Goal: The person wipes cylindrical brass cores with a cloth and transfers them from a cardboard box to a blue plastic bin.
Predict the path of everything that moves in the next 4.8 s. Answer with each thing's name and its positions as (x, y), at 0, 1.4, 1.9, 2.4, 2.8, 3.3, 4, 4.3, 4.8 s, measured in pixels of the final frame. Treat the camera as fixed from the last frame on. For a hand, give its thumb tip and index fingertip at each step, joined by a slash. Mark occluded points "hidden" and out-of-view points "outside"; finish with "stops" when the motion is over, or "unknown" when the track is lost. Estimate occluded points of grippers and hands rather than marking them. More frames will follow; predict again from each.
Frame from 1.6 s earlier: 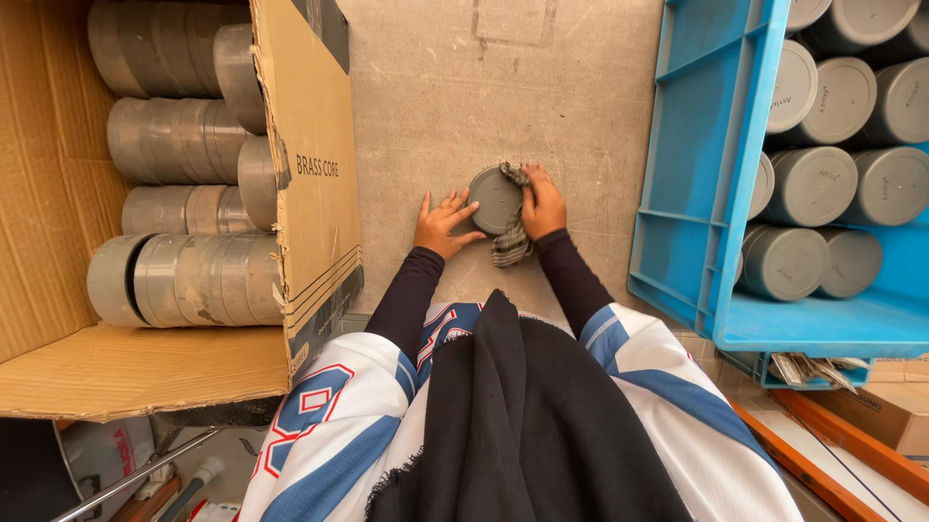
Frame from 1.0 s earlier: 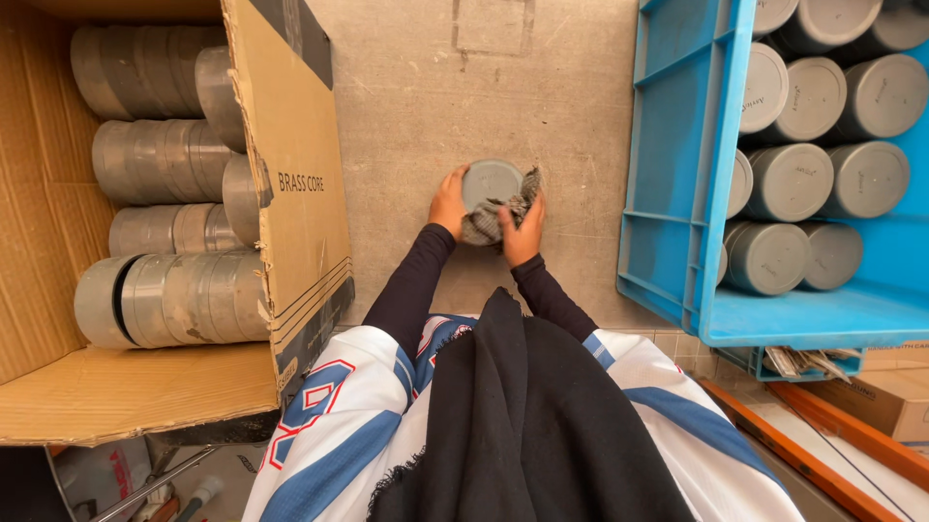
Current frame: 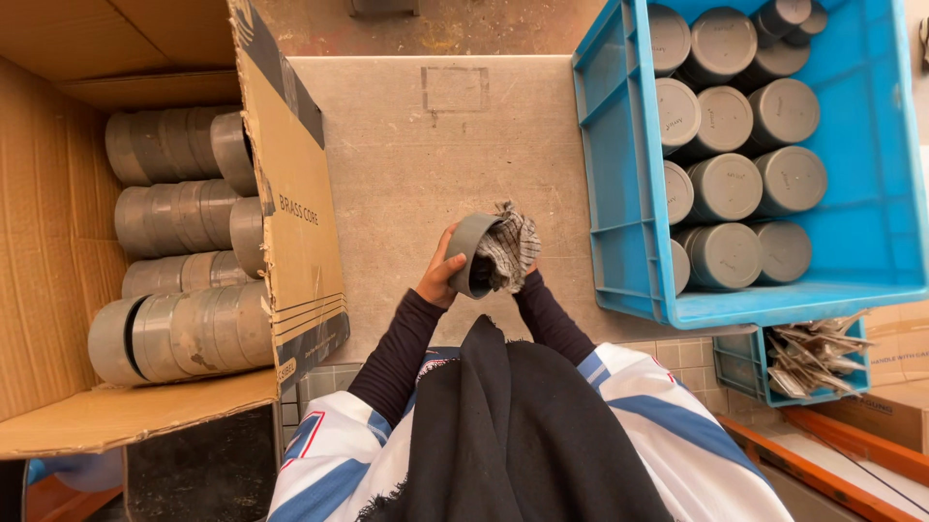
gray cylindrical cap: (473, 255) (458, 240) (454, 246) (444, 242) (441, 233) (441, 215) (445, 215) (443, 219) (452, 217)
striped gray cloth: (509, 246) (490, 244) (468, 267) (470, 246) (471, 242) (464, 243) (469, 238) (482, 225) (478, 239)
left hand: (469, 259)/(472, 224) (464, 256)/(445, 236) (475, 239)/(458, 244) (473, 256)/(431, 225) (438, 229)/(423, 224) (413, 226)/(416, 217) (427, 223)/(422, 219) (461, 228)/(436, 213) (465, 227)/(437, 209)
right hand: (518, 212)/(485, 198) (484, 222)/(489, 216) (458, 241)/(451, 226) (450, 230)/(465, 212) (457, 229)/(463, 218) (491, 216)/(458, 216) (505, 212)/(459, 205) (487, 203)/(477, 212) (512, 186)/(498, 187)

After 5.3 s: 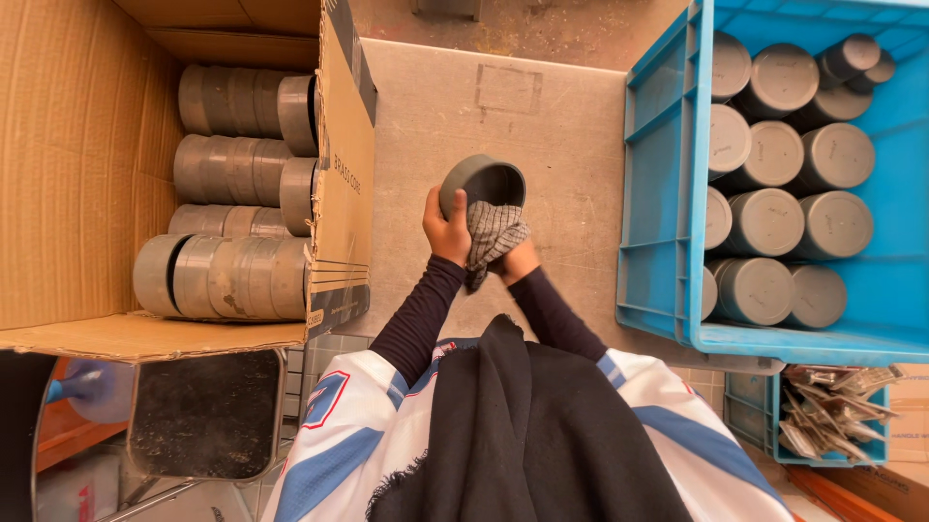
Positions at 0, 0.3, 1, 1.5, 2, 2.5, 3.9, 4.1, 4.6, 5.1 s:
gray cylindrical cap: (483, 190) (472, 210) (510, 250) (499, 219) (514, 246) (528, 235) (523, 262) (506, 265) (479, 234) (482, 238)
striped gray cloth: (493, 235) (530, 219) (546, 243) (509, 221) (524, 206) (537, 220) (517, 216) (543, 225) (506, 249) (529, 245)
left hand: (460, 187)/(458, 183) (432, 187)/(442, 193) (487, 198)/(501, 208) (456, 201)/(475, 207) (485, 214)/(505, 218) (501, 227)/(521, 218) (484, 227)/(508, 227) (479, 227)/(501, 227) (439, 226)/(471, 219) (469, 229)/(484, 233)
right hand: (517, 204)/(501, 182) (517, 214)/(531, 184) (504, 276)/(505, 243) (525, 231)/(526, 224) (514, 186)/(515, 190) (498, 266)/(492, 250) (502, 189)/(498, 189) (472, 224)/(476, 223) (467, 274)/(460, 265) (444, 237)/(439, 229)

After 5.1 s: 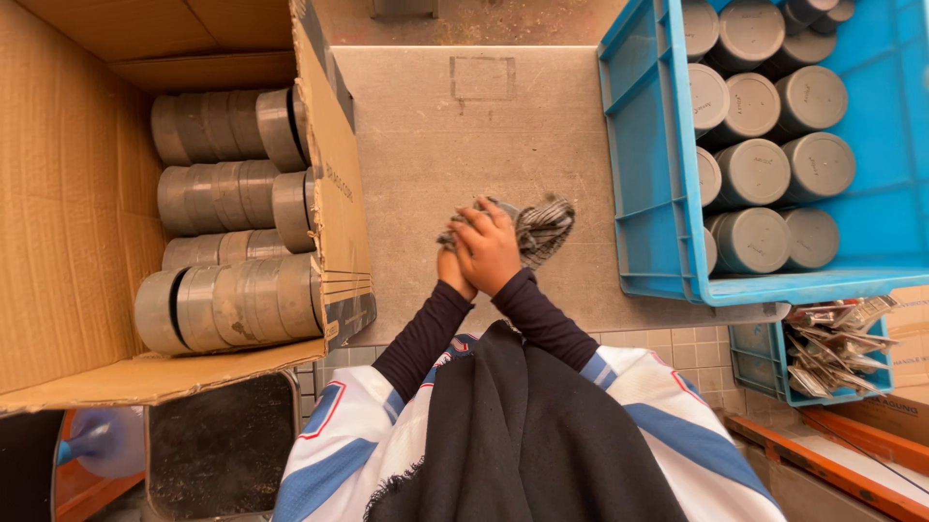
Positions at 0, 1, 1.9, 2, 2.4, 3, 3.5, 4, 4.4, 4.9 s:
gray cylindrical cap: (491, 229) (519, 201) (618, 183) (652, 175) (802, 123) (793, 86) (784, 87) (786, 83) (804, 87) (804, 87)
striped gray cloth: (534, 231) (545, 251) (578, 257) stops
left hand: (476, 221)/(491, 224) (493, 208)/(505, 202) (616, 208)/(600, 129) (666, 215)/(648, 121) (807, 186)/(825, 65) (804, 129)/(801, 43) (778, 125)/(782, 48) (785, 126)/(786, 38) (833, 78)/outside (483, 106)/(423, 48)
right hand: (455, 232)/(449, 225) (577, 206)/(569, 218) (589, 236)/(679, 156) (621, 236)/(713, 155) (766, 171)/(888, 110) (779, 115)/(856, 60) (771, 118)/(842, 66) (771, 124)/(861, 58) (800, 74)/(913, 8) (466, 112)/(468, 67)

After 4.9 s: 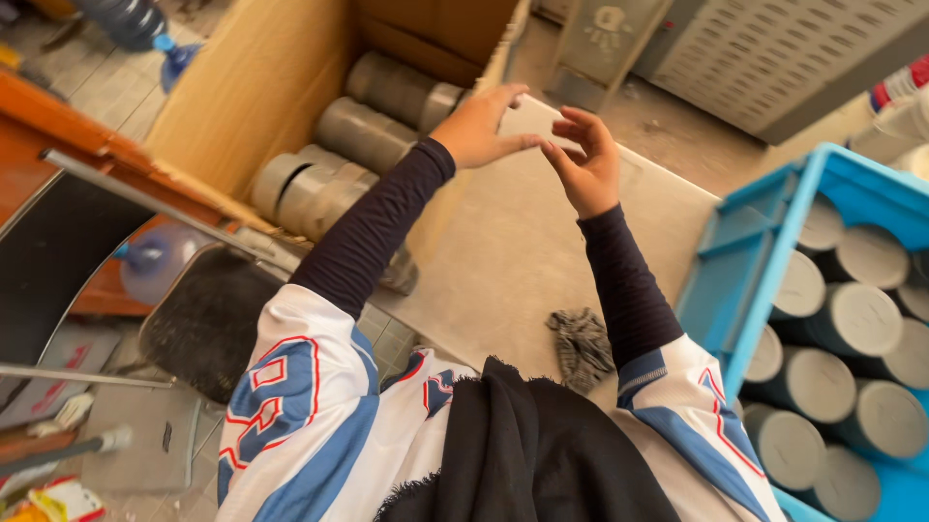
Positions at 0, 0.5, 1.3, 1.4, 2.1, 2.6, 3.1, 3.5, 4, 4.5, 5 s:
gray cylindrical cap: (440, 109) (440, 109) (408, 106) (397, 88) (456, 39) (585, 248) (532, 301) (533, 296) (516, 292) (528, 295) (518, 301)
striped gray cloth: (581, 348) (581, 348) (581, 348) (581, 348) (581, 348) (581, 348) (581, 348) (591, 338) (537, 273) (525, 247) (525, 277)
left hand: (558, 149)/(540, 90) (407, 76)/(399, 73) (391, 60)/(396, 111) (382, 40)/(393, 98) (450, 107)/outside (570, 296)/(589, 210) (528, 341)/(536, 272) (534, 335)/(536, 264) (533, 319)/(529, 271) (528, 323)/(519, 266) (517, 321)/(518, 280)
right hand: (544, 149)/(565, 120) (386, 82)/(381, 64) (410, 134)/(408, 79) (388, 123)/(401, 55) (431, 97)/outside (551, 286)/(629, 208) (509, 335)/(554, 269) (573, 359)/(585, 325) (497, 285)/(505, 270) (508, 255)/(514, 238) (496, 293)/(509, 282)

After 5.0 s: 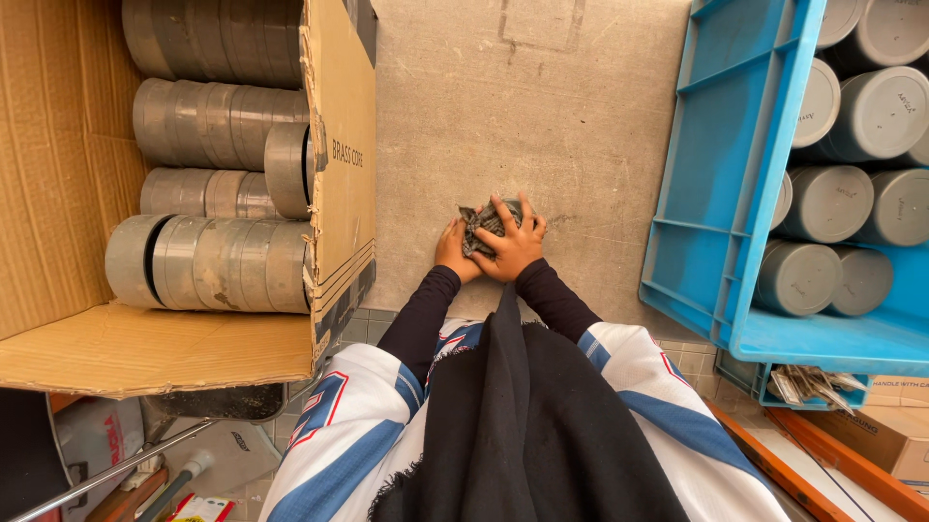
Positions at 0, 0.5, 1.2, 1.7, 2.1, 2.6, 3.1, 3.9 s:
gray cylindrical cap: (491, 235) (491, 226) (518, 218) (511, 227) (514, 210) (512, 205) (529, 204) (523, 180)
striped gray cloth: (489, 225) (491, 200) (505, 239) (499, 216) (518, 201) (528, 200) (533, 129) (550, 148)
left hand: (498, 262)/(481, 215) (520, 262)/(469, 192) (505, 253)/(494, 193) (513, 249)/(490, 192) (533, 248)/(510, 173) (546, 210)/(508, 183) (502, 219)/(506, 189) (539, 205)/(495, 150)
right hand: (464, 253)/(473, 234) (479, 198)/(488, 184) (506, 257)/(499, 250) (492, 207)/(505, 181) (518, 168)/(528, 155) (519, 227)/(538, 178) (553, 169)/(555, 147) (558, 176)/(559, 190)

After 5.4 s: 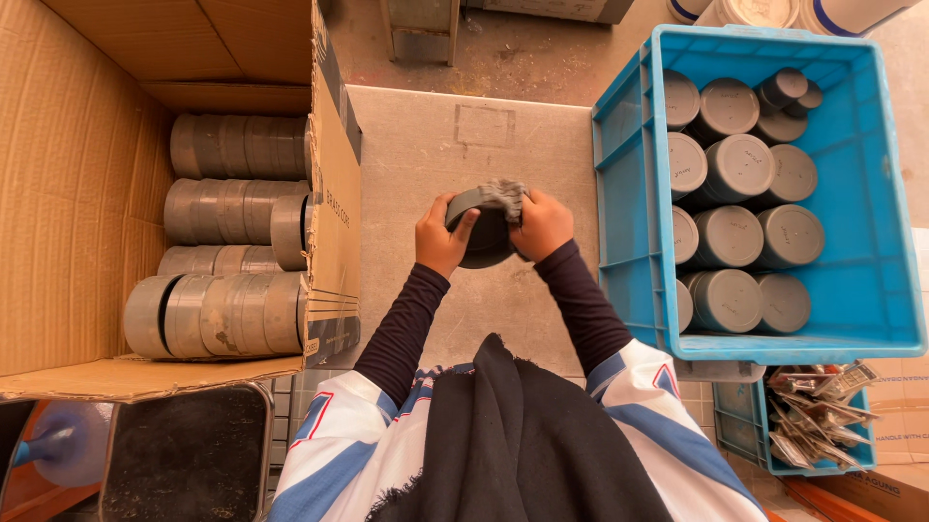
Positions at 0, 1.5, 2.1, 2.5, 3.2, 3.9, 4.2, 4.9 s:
gray cylindrical cap: (480, 228) (495, 225) (480, 222) (469, 214) (475, 212) (467, 210) (446, 221) (493, 230)
striped gray cloth: (504, 199) (520, 216) (504, 215) (507, 211) (508, 186) (482, 247) (503, 243) (470, 241)
left hand: (487, 214)/(462, 198) (512, 246)/(479, 218) (485, 219)/(459, 219) (455, 214)/(444, 219) (473, 207)/(461, 205) (459, 201)/(442, 188) (406, 200)/(404, 195) (456, 205)/(465, 196)
right hand: (507, 219)/(516, 216) (522, 219)/(524, 213) (478, 268)/(508, 188) (495, 225)/(508, 220) (500, 200)/(507, 187) (473, 233)/(490, 237) (489, 233)/(494, 221) (458, 267)/(459, 253)

